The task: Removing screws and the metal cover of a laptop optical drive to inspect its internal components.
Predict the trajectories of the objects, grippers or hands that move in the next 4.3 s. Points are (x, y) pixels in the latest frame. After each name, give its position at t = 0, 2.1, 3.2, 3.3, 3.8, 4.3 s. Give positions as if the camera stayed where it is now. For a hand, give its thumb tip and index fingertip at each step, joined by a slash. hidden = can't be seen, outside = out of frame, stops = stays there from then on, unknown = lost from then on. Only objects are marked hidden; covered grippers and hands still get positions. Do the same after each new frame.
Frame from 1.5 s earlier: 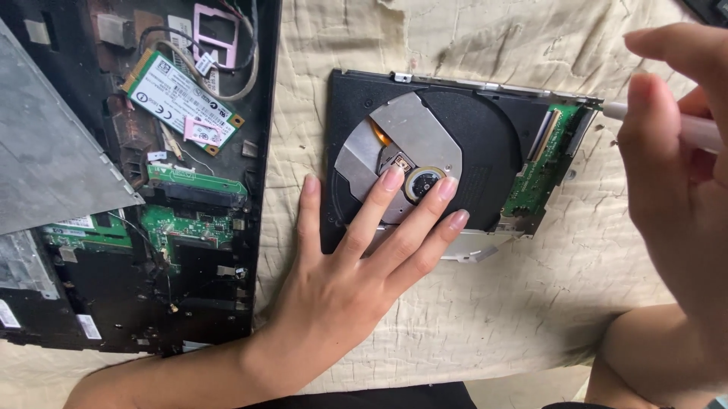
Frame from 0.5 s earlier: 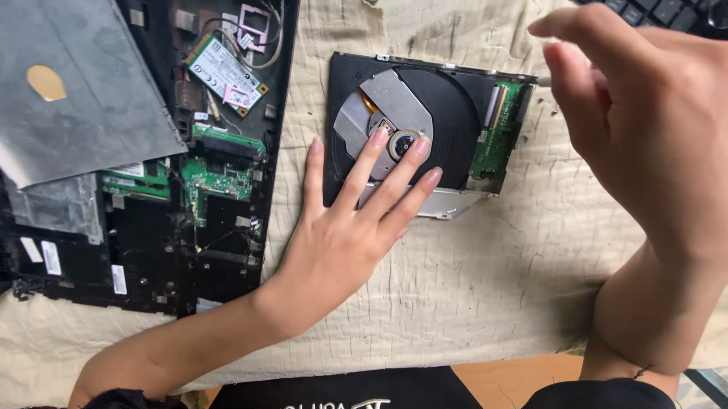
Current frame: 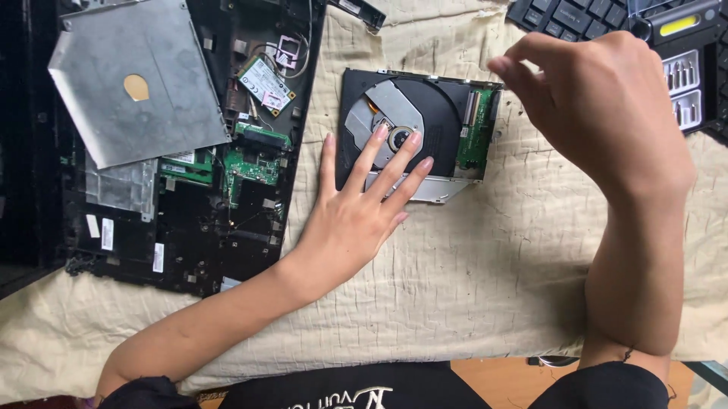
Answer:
white precision screwdriver: (539, 77) (541, 72) (537, 71) (539, 73) (530, 72) (521, 69)
right hand: (500, 58)/(519, 56) (517, 63)/(524, 40) (532, 80)/(536, 54) (528, 78)/(532, 54) (515, 75)/(530, 48) (524, 72)/(509, 38)

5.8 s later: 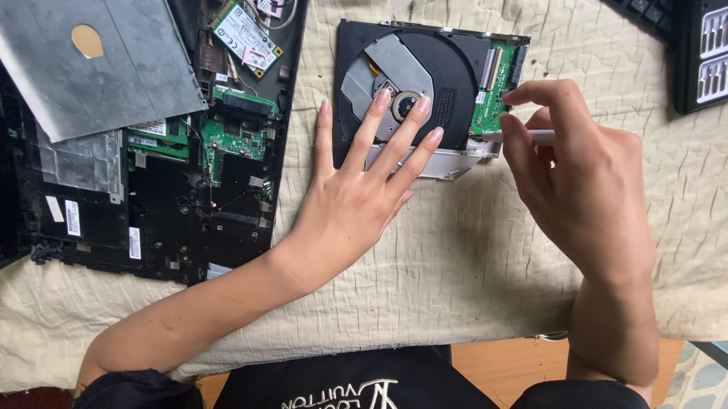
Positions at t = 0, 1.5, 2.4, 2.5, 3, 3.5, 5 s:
white precision screwdriver: (537, 137) (515, 149) (500, 146) (499, 145) (496, 143) (499, 140) (509, 136)
right hand: (509, 121)/(516, 97) (490, 116)/(504, 120) (467, 136)/(487, 114) (469, 126)/(485, 128) (479, 136)/(492, 119) (496, 141)/(482, 111) (504, 126)/(493, 105)

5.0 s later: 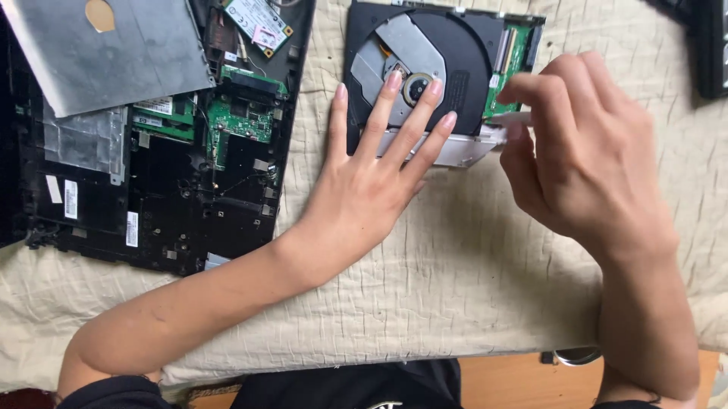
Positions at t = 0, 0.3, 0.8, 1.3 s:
white precision screwdriver: (523, 118) (529, 141) (536, 136) (524, 163)
right hand: (518, 110)/(508, 86) (509, 108)/(508, 97) (519, 105)/(511, 87) (513, 136)/(507, 117)

